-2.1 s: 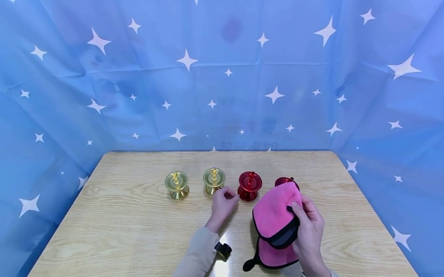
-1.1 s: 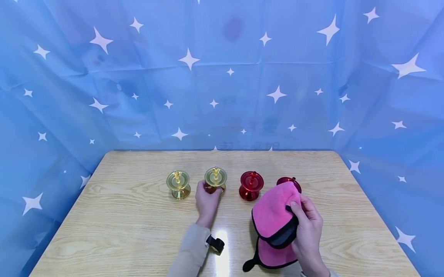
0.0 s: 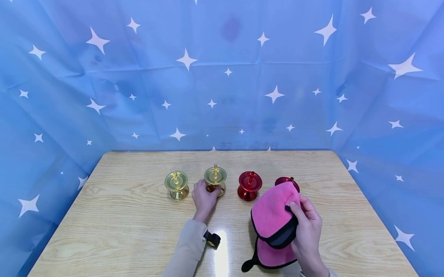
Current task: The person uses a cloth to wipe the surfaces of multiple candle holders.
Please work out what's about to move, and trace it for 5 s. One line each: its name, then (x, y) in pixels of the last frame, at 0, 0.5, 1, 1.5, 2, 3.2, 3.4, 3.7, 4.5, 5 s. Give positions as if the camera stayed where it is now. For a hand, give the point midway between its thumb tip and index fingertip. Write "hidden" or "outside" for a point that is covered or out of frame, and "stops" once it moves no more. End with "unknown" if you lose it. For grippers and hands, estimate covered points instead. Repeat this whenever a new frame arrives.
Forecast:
pink cloth with black trim: (273, 222) (272, 222) (272, 222) (266, 214) (264, 206) (265, 207) (265, 206) (271, 204) (266, 208) (271, 203)
gold candle holder: (215, 178) (218, 176) (222, 177) (229, 182) (234, 185) (243, 189) stops
left hand: (223, 185) (226, 178) (230, 182) (235, 188) (238, 192) (249, 194) stops

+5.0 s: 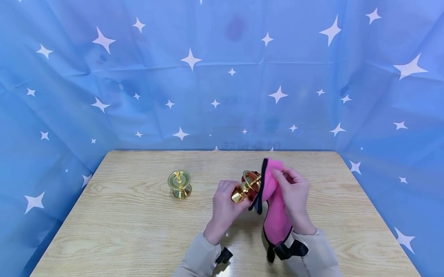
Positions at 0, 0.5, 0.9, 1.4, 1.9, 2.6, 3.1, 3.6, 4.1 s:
pink cloth with black trim: (274, 202) (271, 197) (267, 209) (271, 209) (271, 209) (285, 220) (269, 219) (266, 218) (263, 236)
gold candle holder: (246, 188) (244, 189) (242, 189) (243, 192) (243, 190) (250, 201) (247, 192) (245, 191) (256, 194)
left hand: (251, 194) (249, 195) (246, 195) (248, 197) (248, 196) (253, 204) (251, 196) (250, 194) (261, 197)
right hand: (280, 169) (278, 176) (268, 189) (269, 189) (270, 191) (275, 189) (271, 197) (268, 197) (276, 188)

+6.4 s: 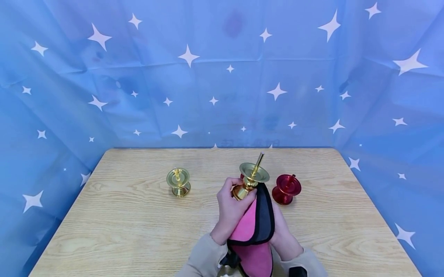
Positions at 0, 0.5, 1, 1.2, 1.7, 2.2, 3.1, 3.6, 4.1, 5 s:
pink cloth with black trim: hidden hidden (252, 230) (254, 226) (254, 218) (264, 215) (248, 208) (264, 219) (262, 225) (252, 229)
gold candle holder: (250, 181) (258, 180) (256, 174) (252, 171) (252, 175) (249, 175) (254, 172) (250, 175) (244, 168) (237, 173)
left hand: (254, 188) (258, 190) (250, 183) (247, 182) (246, 187) (245, 188) (246, 188) (243, 187) (240, 181) (241, 180)

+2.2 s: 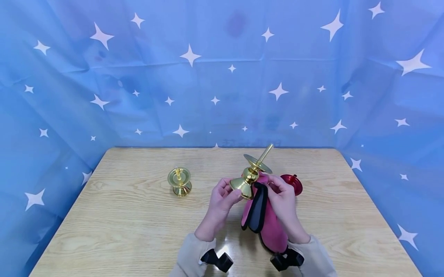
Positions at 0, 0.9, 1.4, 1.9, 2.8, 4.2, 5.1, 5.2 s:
pink cloth with black trim: (265, 215) (250, 208) (266, 219) (263, 226) (253, 229) (268, 222) (277, 220) (277, 220)
gold candle holder: (250, 175) (255, 172) (251, 175) (245, 168) (238, 173) (221, 173) (218, 170) (218, 170)
left hand: (246, 188) (248, 188) (245, 187) (241, 181) (242, 180) (230, 176) (226, 176) (226, 176)
right hand: (267, 182) (255, 186) (263, 185) (260, 191) (259, 192) (282, 186) (296, 186) (296, 186)

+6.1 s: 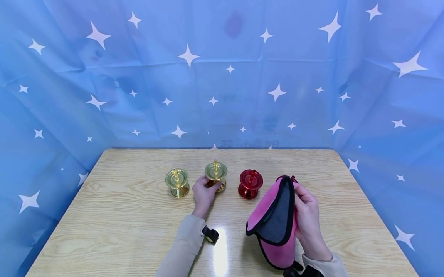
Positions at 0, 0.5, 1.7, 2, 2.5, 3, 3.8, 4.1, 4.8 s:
pink cloth with black trim: (275, 221) (275, 221) (272, 220) (272, 220) (273, 220) (273, 220) (270, 221) (269, 221) (266, 217)
gold candle holder: (177, 182) (177, 182) (177, 182) (177, 182) (177, 181) (176, 180) (178, 174) (187, 173) (211, 180)
left hand: (224, 180) (223, 181) (198, 195) (186, 193) (184, 189) (183, 187) (187, 180) (194, 180) (217, 186)
right hand: (294, 188) (294, 188) (290, 186) (290, 186) (292, 186) (291, 186) (288, 187) (287, 186) (283, 183)

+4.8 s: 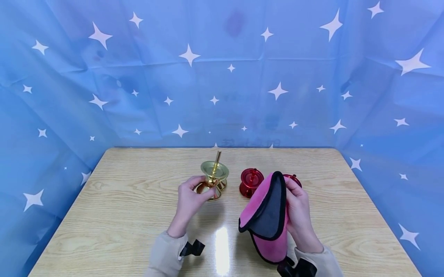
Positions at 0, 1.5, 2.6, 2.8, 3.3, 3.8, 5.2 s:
pink cloth with black trim: (267, 215) (253, 203) (253, 204) (254, 203) (258, 199) (248, 210) (238, 207)
gold candle holder: (212, 178) (233, 180) (234, 182) (234, 183) (235, 183) (232, 180) (231, 174)
left hand: (218, 185) (236, 187) (236, 186) (237, 187) (236, 189) (234, 187) (235, 180)
right hand: (284, 182) (263, 164) (254, 173) (256, 172) (267, 163) (260, 169) (251, 176)

